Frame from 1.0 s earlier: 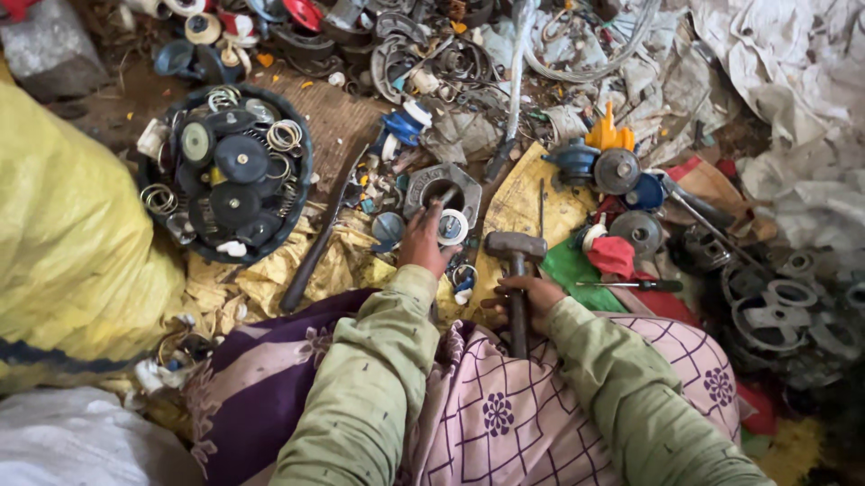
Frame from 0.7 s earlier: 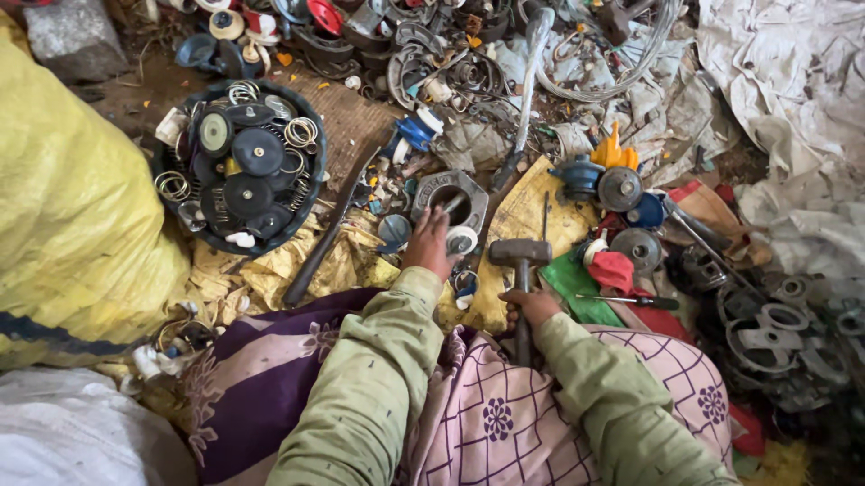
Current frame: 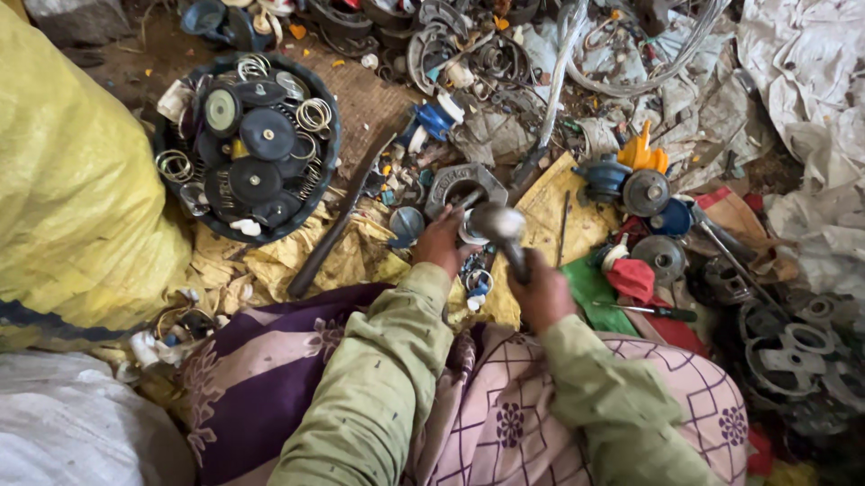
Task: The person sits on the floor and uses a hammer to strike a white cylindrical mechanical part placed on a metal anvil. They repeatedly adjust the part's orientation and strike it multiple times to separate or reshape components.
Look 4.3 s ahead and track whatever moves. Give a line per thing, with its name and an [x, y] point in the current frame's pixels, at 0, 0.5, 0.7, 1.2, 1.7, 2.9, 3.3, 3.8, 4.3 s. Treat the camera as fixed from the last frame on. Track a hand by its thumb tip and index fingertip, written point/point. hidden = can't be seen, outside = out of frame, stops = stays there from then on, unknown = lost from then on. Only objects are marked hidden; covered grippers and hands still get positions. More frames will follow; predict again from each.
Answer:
metal hammer with dark handle: [507, 238] [546, 246] [495, 251] [526, 246] [592, 250] [570, 233] [531, 235] [503, 241] [508, 243]
right hand: [510, 266]/[526, 256] [526, 270]/[548, 248] [502, 276]/[514, 259] [517, 265]/[524, 251] [552, 258]/[561, 243] [542, 255]/[559, 262] [521, 260]/[537, 258] [507, 270]/[523, 268] [507, 263]/[519, 257]

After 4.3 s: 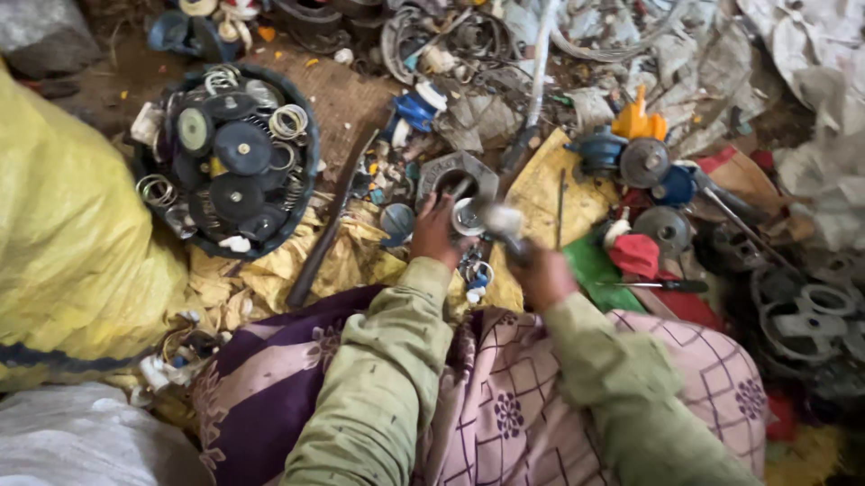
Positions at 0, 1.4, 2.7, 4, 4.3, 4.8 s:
metal hammer with dark handle: [506, 229] [546, 220] [624, 215] [583, 182] [543, 253] [522, 256]
left hand: [483, 238]/[454, 184] [483, 236]/[450, 178] [410, 168]/[412, 146] [481, 232]/[468, 177] [472, 236]/[477, 187] [478, 232]/[460, 201]
right hand: [506, 251]/[518, 243] [519, 244]/[531, 233] [545, 232]/[552, 227] [559, 221]/[569, 237] [529, 270]/[539, 271] [514, 278]/[527, 276]

